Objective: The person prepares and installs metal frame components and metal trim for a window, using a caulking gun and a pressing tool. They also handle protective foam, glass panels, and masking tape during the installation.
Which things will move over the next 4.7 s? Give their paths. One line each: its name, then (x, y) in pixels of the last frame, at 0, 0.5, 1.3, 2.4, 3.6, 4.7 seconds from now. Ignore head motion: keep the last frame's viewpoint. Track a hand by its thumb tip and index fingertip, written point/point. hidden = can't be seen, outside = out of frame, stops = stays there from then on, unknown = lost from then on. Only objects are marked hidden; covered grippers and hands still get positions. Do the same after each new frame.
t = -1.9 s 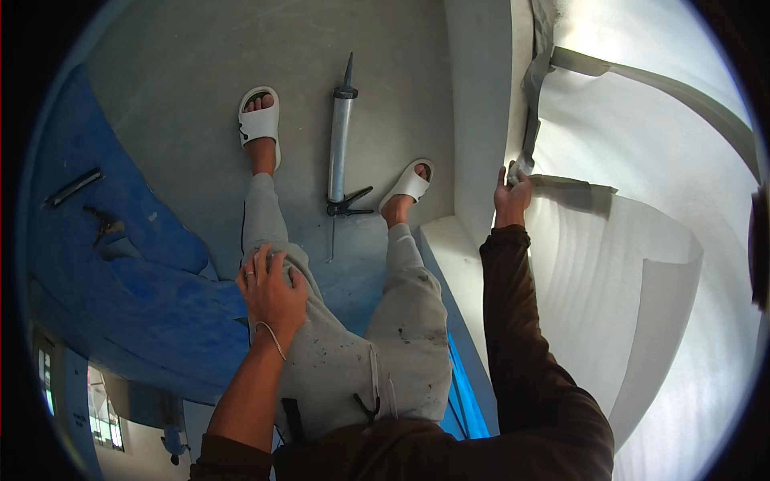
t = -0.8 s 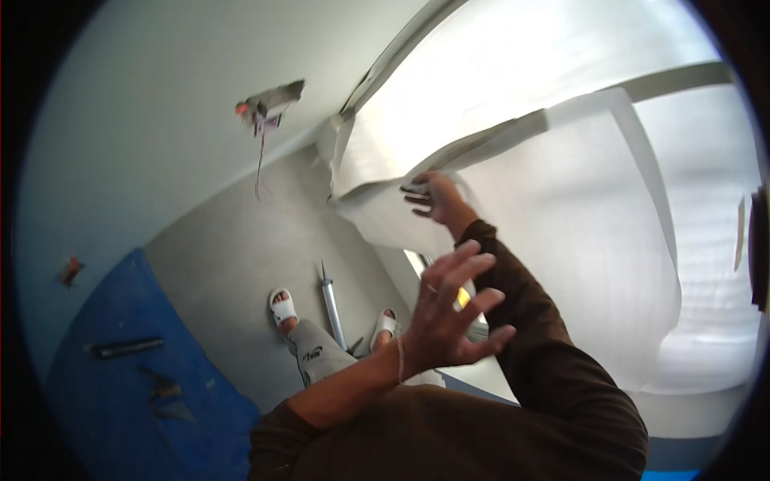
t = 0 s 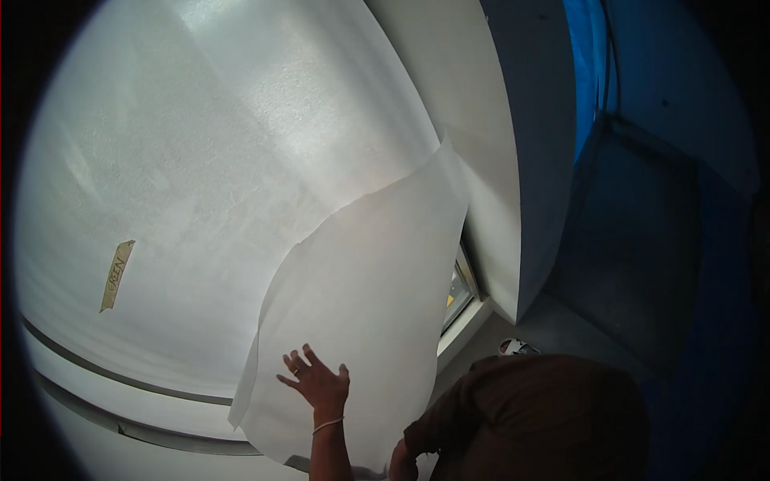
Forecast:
white protective foam sheet: (325, 271) (308, 215) (276, 150) (286, 119) (338, 149) (229, 330)
black-framed sliding window panel: (457, 292) (457, 292) (448, 153) (417, 155) (440, 153) (374, 229)
left hand: (339, 369)/(305, 348) (313, 364)/(284, 350) (337, 134)/(337, 113) (344, 131)/(347, 107) (410, 110)/(399, 81) (228, 299)/(199, 278)
right hand: (373, 428)/(383, 423) (414, 191)/(419, 181) (423, 121)/(427, 110) (414, 172)/(424, 163) (454, 181)/(447, 167) (373, 232)/(369, 230)

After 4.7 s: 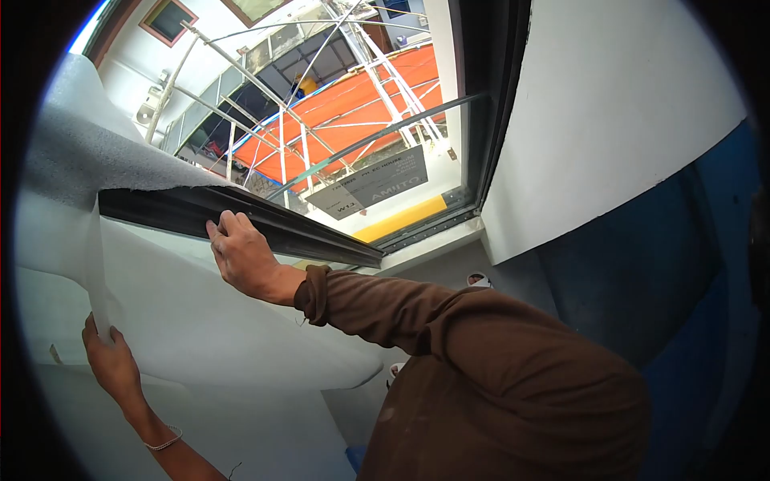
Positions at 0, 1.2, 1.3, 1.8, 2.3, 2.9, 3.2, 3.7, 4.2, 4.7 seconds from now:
white protective foam sheet: (132, 289) (162, 328) (162, 320) (148, 316) (167, 330) (166, 344) (128, 341) (143, 265) stops
black-framed sliding window panel: (217, 234) (182, 275) (178, 269) (173, 278) (186, 304) (185, 322) (185, 322) (165, 253) (163, 250) (190, 227)
piece of beige masking tape: hidden hidden hidden hidden hidden hidden hidden hidden (180, 223) (197, 220)
left hand: (105, 329)/(91, 312) (179, 347)/(175, 341) (184, 339)/(176, 336) (221, 342)/(210, 340) (243, 336)/(229, 343) (220, 357)/(212, 361) (205, 351)/(180, 354) (185, 255)/(181, 261) (150, 257)/(167, 268) (169, 252)/(189, 257)
right hand: (214, 240)/(214, 232) (213, 262)/(178, 242) (208, 263)/(174, 245) (188, 277)/(156, 259) (189, 275)/(163, 258) (315, 283)/(322, 276) (318, 267)/(325, 259) (261, 176)/(258, 163) (256, 183)/(251, 170) (195, 199)/(186, 206)

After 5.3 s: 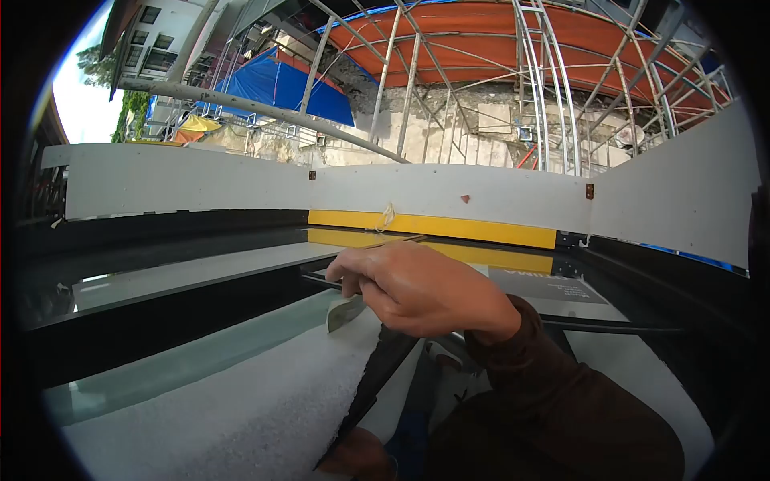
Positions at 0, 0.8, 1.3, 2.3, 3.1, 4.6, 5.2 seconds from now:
white protective foam sheet: (241, 415) (241, 415) (241, 415) (241, 415) (241, 415) (241, 415) (95, 389)
piece of beige masking tape: (343, 313) (321, 296) (309, 296) (328, 303) (340, 309) hidden (381, 300)
left hand: (331, 421)/(308, 414) (323, 418)/(309, 418) (320, 414)/(309, 413) (318, 422)/(313, 410) (319, 402)/(313, 397) (345, 435)/(330, 410) (350, 426)/(360, 412)
right hand: (363, 282)/(348, 271) (319, 302)/(323, 298) (321, 286)/(330, 287) (330, 290)/(342, 292) (429, 303)/(426, 299) (312, 320)/(314, 314) (407, 311)/(387, 313)

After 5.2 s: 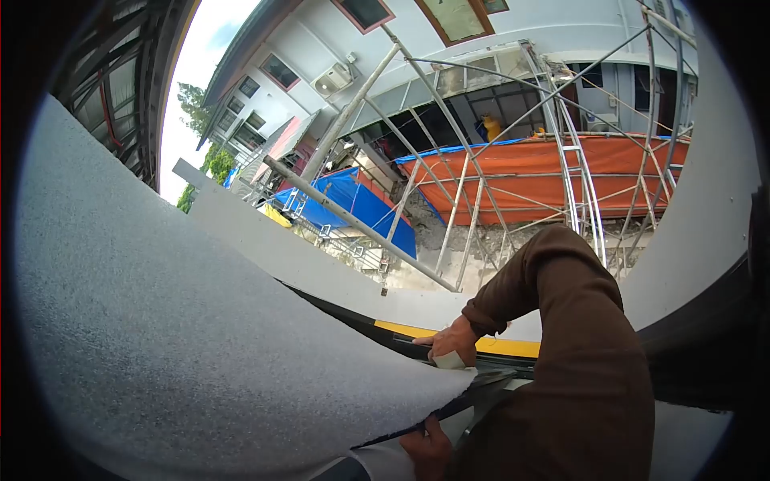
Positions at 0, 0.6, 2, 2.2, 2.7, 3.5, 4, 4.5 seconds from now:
white protective foam sheet: (192, 343) (146, 324) (320, 422) (326, 414) (305, 394) (280, 415) (279, 433) (282, 436)
black-framed sliding window panel: (445, 409) (445, 409) (445, 409) (445, 409) (445, 409) (445, 409) (445, 409) (351, 379)
piece of beige masking tape: (449, 360) (450, 356) (502, 367) (462, 423) (359, 399) (373, 347) (389, 413) (393, 394)
left hand: (426, 413)/(432, 411) (426, 412)/(426, 415) (430, 406)/(426, 387) (426, 389)/(423, 369) (402, 367)/(399, 350) (349, 383)/(348, 379) (385, 396)/(369, 384) (370, 379)/(365, 381)
right hand: (464, 369)/(451, 368) (460, 366)/(457, 361) (445, 414)/(457, 398) (427, 418)/(443, 394) (366, 390)/(379, 375) (371, 402)/(380, 382) (404, 421)/(411, 412) (401, 406)/(426, 367)

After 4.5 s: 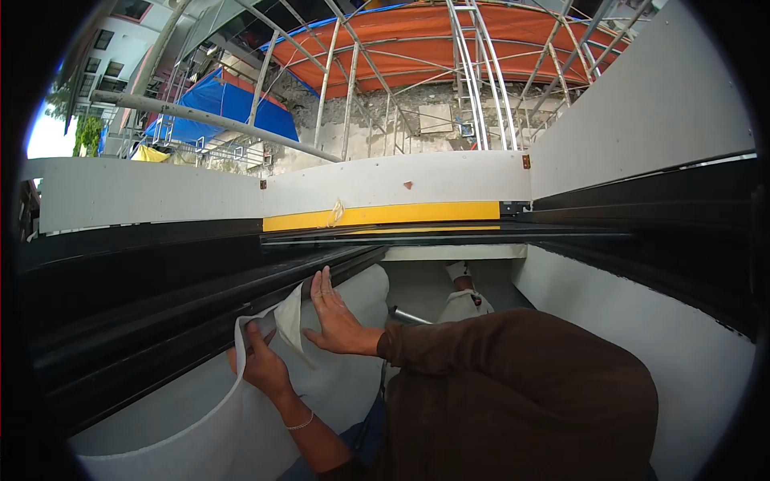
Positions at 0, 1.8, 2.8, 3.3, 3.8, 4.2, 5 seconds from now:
white protective foam sheet: (205, 433) (261, 299) (261, 299) hidden hidden hidden hidden
left hand: (252, 319)/(250, 321) (342, 442)/(349, 436) (368, 456)/(375, 452) (422, 417)/(421, 412) (376, 450)/(378, 447) (342, 443)/(347, 443) (351, 422)/(360, 420)
right hand: (308, 333)/(319, 273) (397, 409)/(426, 380) (296, 347)/(321, 340) (298, 438)/(299, 434) (324, 470)/(323, 466) (355, 442)/(354, 439) (359, 437)/(357, 436)

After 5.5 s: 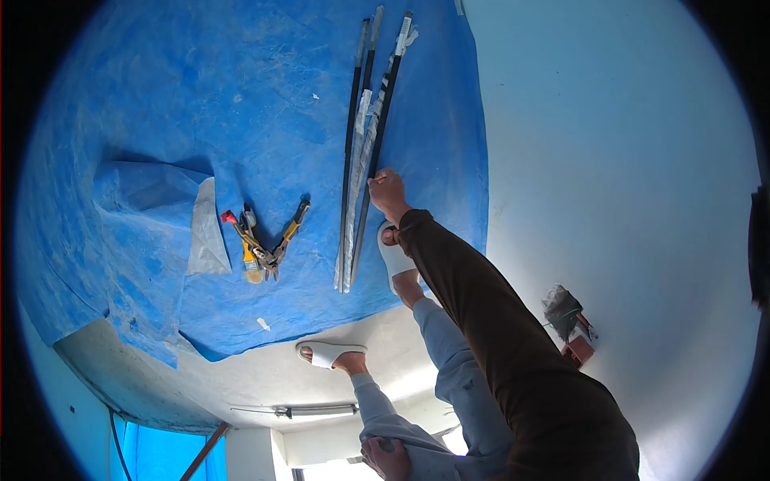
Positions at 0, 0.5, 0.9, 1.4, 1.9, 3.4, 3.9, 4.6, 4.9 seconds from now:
black metal trim strip: (379, 144) (379, 146) (378, 147) (379, 147) (393, 153) stops
black trim strip with partial white film: (359, 142) (359, 142) (359, 142) (359, 142) (359, 142) (359, 142) (359, 142) (359, 149) (344, 151)
left hand: (391, 438)/(368, 434) (393, 438)/(374, 431) (391, 433)/(372, 433) (391, 431)/(370, 427) (400, 435)/(389, 438) stops
right hand: (369, 179)/(375, 179) (369, 179)/(375, 173) (367, 177)/(375, 176) (369, 179)/(376, 177) (380, 173)/(386, 175) (357, 184)/(366, 186) (352, 187)/(362, 186) (352, 191)/(364, 191) (346, 185)/(356, 185)

